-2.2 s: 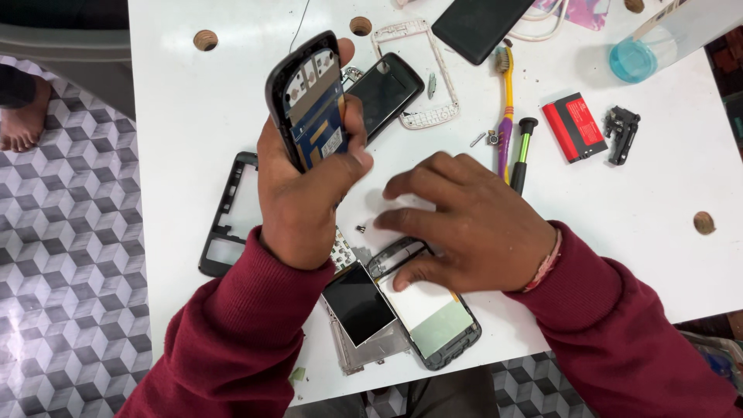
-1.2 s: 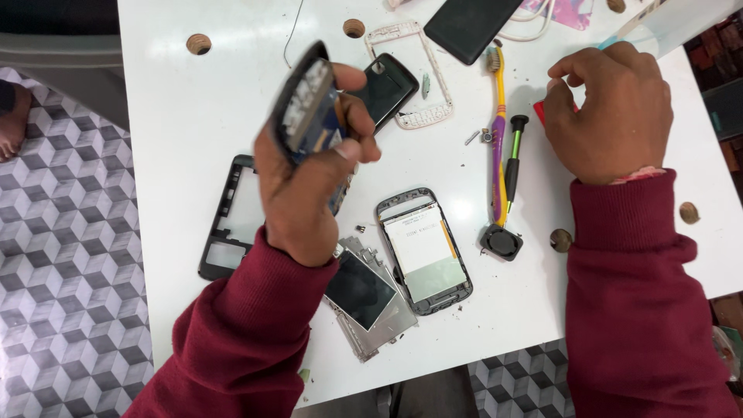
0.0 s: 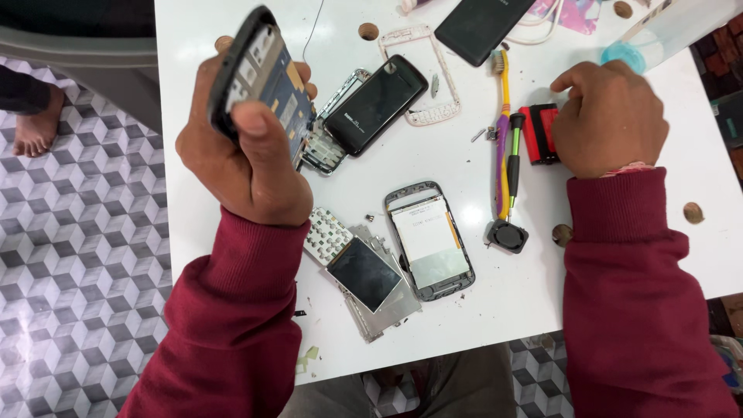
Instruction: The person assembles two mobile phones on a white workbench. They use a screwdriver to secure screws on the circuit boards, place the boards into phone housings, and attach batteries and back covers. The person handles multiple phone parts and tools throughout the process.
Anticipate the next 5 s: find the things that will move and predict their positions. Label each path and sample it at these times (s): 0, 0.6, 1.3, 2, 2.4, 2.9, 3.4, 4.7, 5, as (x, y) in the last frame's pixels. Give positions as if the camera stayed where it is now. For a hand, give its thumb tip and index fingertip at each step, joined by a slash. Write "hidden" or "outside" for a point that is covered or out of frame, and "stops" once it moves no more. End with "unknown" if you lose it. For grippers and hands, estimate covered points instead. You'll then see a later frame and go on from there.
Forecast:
black phone body with blue circuit board: (269, 93) (266, 93) (292, 95) (323, 109) (365, 109) (425, 161) (357, 129) (385, 148) (393, 160)
phone front panel with screen: (428, 240) (428, 240) (440, 253) (490, 137) (440, 175) (456, 188) (375, 154) (426, 185) (401, 201)
red phone battery: (539, 134) (516, 134) (511, 116) stops
left hand: (247, 125)/(271, 56) (185, 97)/(275, 59) (246, 100)/(303, 80) (291, 76)/(336, 81) (374, 116)/(371, 79) (438, 183)/(422, 113) (339, 93)/(406, 113) (379, 141)/(404, 137) (386, 162)/(404, 165)
right hand: (584, 102)/(563, 91) (560, 103)/(533, 95) (419, 261)/(409, 195) (514, 102)/(525, 80) (464, 142)/(456, 115) (465, 142)/(439, 119) (394, 256)/(391, 171) (451, 169)/(445, 161) (421, 206)/(434, 165)

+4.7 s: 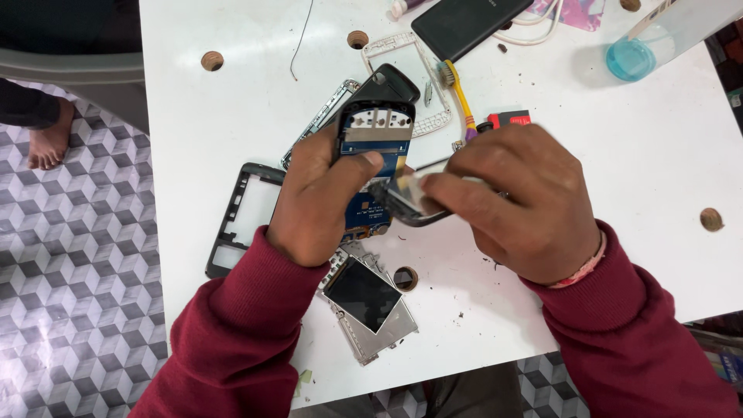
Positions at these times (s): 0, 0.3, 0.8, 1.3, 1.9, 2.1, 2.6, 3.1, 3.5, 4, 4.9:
black phone body with blue circuit board: (374, 163) (384, 173) (374, 154) (397, 157) (399, 165) (401, 164) (407, 186) (432, 159) (447, 168) (390, 162) (427, 149)
phone front panel with screen: (424, 194) (398, 211) (418, 172) (413, 189) (406, 202) (406, 199) (409, 195) (432, 168) (447, 175) (387, 176) (427, 165)
left hand: (366, 157)/(395, 149) (377, 175)/(398, 176) (371, 170)/(396, 164) (374, 138)/(417, 185) (374, 132)/(431, 169) (379, 144)/(432, 181) (420, 180)/(432, 173) (422, 186)/(418, 134) (419, 171)/(416, 157) (326, 139)/(327, 144) (403, 169)/(370, 150)
right hand: (445, 183)/(436, 179) (414, 223)/(425, 182) (413, 191)/(461, 93) (420, 197)/(446, 112) (418, 198)/(427, 131) (412, 193)/(430, 126) (420, 179)/(441, 123) (429, 183)/(461, 140) (432, 187)/(463, 147) (407, 215)/(429, 148) (450, 152)/(475, 109)

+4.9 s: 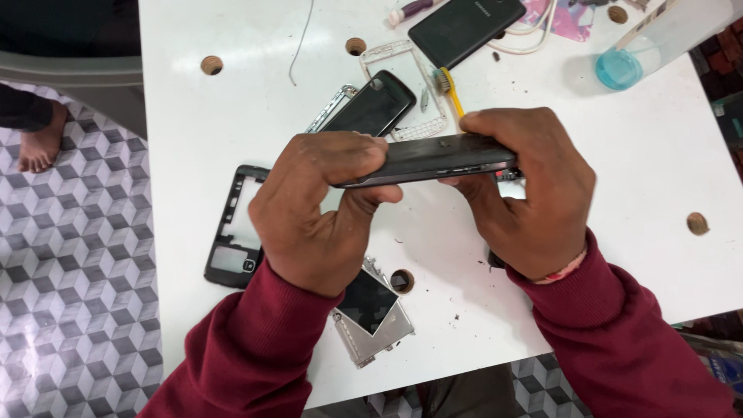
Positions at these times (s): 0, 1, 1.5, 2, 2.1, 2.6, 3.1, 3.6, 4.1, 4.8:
black phone body with blue circuit board: (427, 157) (441, 181) (424, 180) (431, 180) (440, 177) (431, 226) (470, 248) stops
phone front panel with screen: (427, 172) (443, 201) (423, 194) (431, 190) (436, 183) (431, 226) (470, 248) stops
green circuit board with small display: (363, 297) (363, 297) (363, 297) (363, 297) (363, 297) (363, 297) (363, 297) (357, 234) (364, 247) (368, 255)
glossy black back cover: (371, 108) (371, 108) (371, 108) (371, 108) (371, 108) (371, 108) (371, 108) (371, 108) (367, 120) (351, 116)
red phone battery: (510, 135) (510, 135) (510, 135) (510, 135) (510, 135) (510, 135) (510, 135) (510, 135) (510, 135) (526, 147)
small black plastic phone part: (542, 173) (542, 173) (542, 173) (542, 173) (542, 173) (542, 173) (542, 173) (542, 173) (542, 173) (558, 168)
left hand: (404, 176)/(373, 158) (425, 192)/(428, 169) (401, 175)/(398, 159) (390, 169)/(411, 147) (406, 169)/(407, 138) (408, 166)/(404, 157) (368, 136)/(359, 131) (340, 122)/(331, 121) (372, 173)/(333, 106) (353, 148)/(322, 107)
right hand: (449, 160)/(475, 119) (417, 201)/(454, 166) (415, 207)/(445, 164) (421, 186)/(447, 156) (425, 190)/(448, 160) (428, 181)/(421, 151) (435, 194)/(439, 185) (379, 299)/(360, 254) (404, 276)/(391, 247) (512, 166)/(518, 117)

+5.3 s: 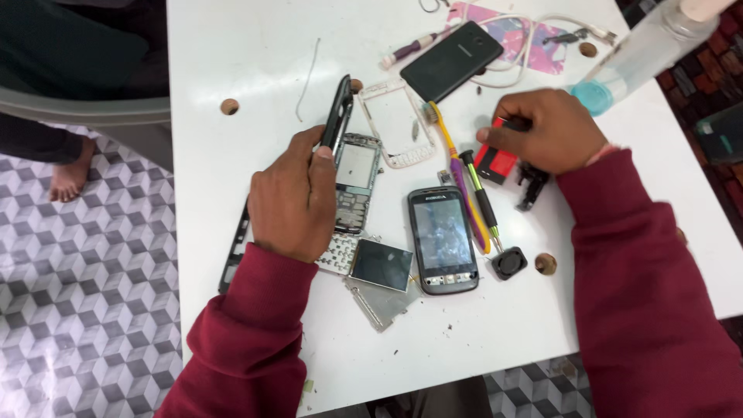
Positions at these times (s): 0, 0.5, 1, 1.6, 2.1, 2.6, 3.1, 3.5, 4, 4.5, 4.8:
green circuit board with small display: (365, 261) (365, 261) (365, 261) (365, 261) (372, 244) (366, 251) (385, 226) (397, 215) (424, 202) (406, 205) (408, 193)
glossy black back cover: (337, 118) (357, 120) (319, 115) (344, 144) (341, 143) (341, 154) (311, 137) stops
silver keypad phone housing: (354, 183) (354, 183) (354, 183) (354, 183) (354, 183) (354, 183) (354, 183) (354, 183) (354, 183) (388, 161) (406, 142)
red phone battery: (499, 151) (490, 161) (499, 161) (516, 144) stops
left hand: (320, 149)/(322, 129) (318, 135)/(329, 117) (281, 133)/(285, 115) (376, 198)/(347, 159) (359, 164)/(351, 165) (361, 192)/(350, 161) (334, 165)/(336, 134) (372, 193)/(329, 152) (386, 205)/(326, 147) (377, 200)/(354, 166) (376, 171)/(368, 158)
right hand: (479, 141)/(499, 138) (476, 150)/(474, 141) (496, 134)/(486, 124) (446, 175)/(461, 149) (409, 250)/(396, 232) (408, 272)/(395, 214) (424, 230)/(424, 210) (434, 197)/(422, 162) (459, 166)/(448, 142) (434, 205)/(424, 172) (439, 185)/(439, 166)

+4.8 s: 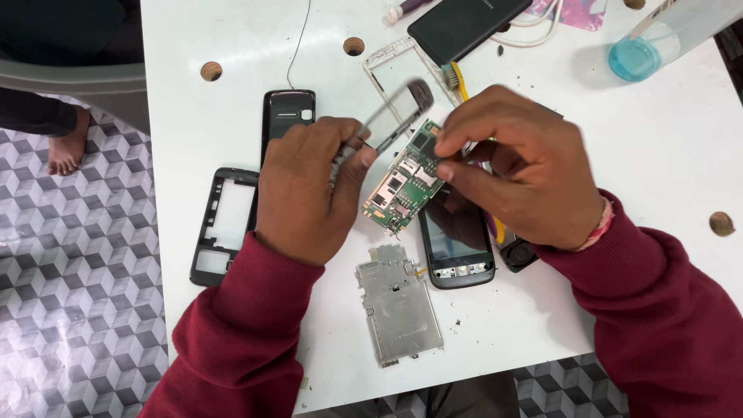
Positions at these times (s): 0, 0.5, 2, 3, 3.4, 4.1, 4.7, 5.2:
green circuit board with small display: (406, 179) (414, 157) (445, 142) (447, 138) (451, 134) (448, 141) (485, 127) (482, 123)
silver keypad phone housing: (383, 128) (422, 110) (460, 113) (467, 112) (480, 102) (473, 109) (445, 114) (438, 129)
left hand: (370, 153)/(360, 138) (374, 151)/(403, 138) (399, 188)/(409, 132) (405, 193)/(404, 136) (389, 173)/(389, 117) (399, 181)/(381, 172) (392, 169)/(366, 184) (387, 169)/(375, 162)
right hand: (442, 168)/(441, 147) (442, 149)/(460, 134) (480, 123)/(485, 69) (505, 116)/(491, 73) (503, 119)/(499, 67) (505, 115)/(506, 92) (538, 96)/(538, 84) (534, 97)/(525, 85)

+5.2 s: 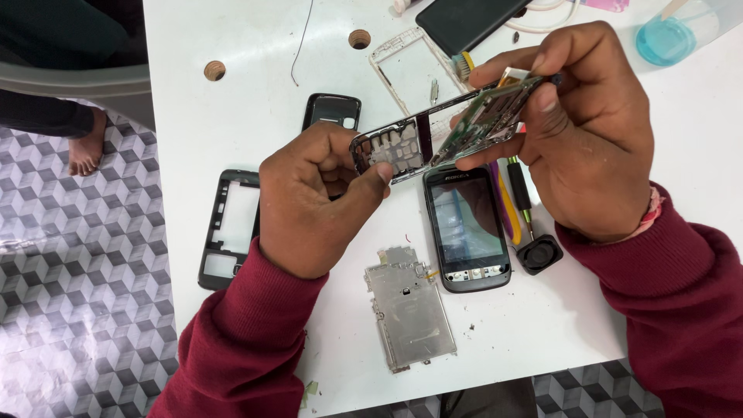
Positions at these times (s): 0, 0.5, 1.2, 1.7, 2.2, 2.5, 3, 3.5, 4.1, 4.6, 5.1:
green circuit board with small display: (488, 118) (468, 127) (458, 137) (442, 146) (442, 138) (464, 141) (466, 153) (435, 161) (427, 164) (445, 172) (436, 173)
silver keypad phone housing: (424, 137) (414, 149) (418, 172) (424, 183) (427, 184) (414, 149) (412, 143) (427, 148) (424, 148) (431, 156) (429, 159)
left hand: (387, 169)/(374, 163) (391, 176)/(392, 131) (393, 161)/(400, 155) (390, 186)/(399, 165) (394, 181)/(412, 158) (385, 165)/(406, 148) (387, 174)/(395, 143) (379, 157)/(412, 126) (415, 193)/(420, 143) (432, 255)/(427, 137) (435, 247)/(431, 137)
right hand: (547, 88)/(537, 73) (533, 101)/(528, 81) (526, 111)/(524, 84) (511, 132)/(511, 100) (514, 122)/(504, 95) (519, 102)/(533, 84) (513, 106)/(524, 95) (487, 116)/(492, 109) (474, 124)/(471, 113) (490, 124)/(488, 108) (479, 129)/(477, 109)

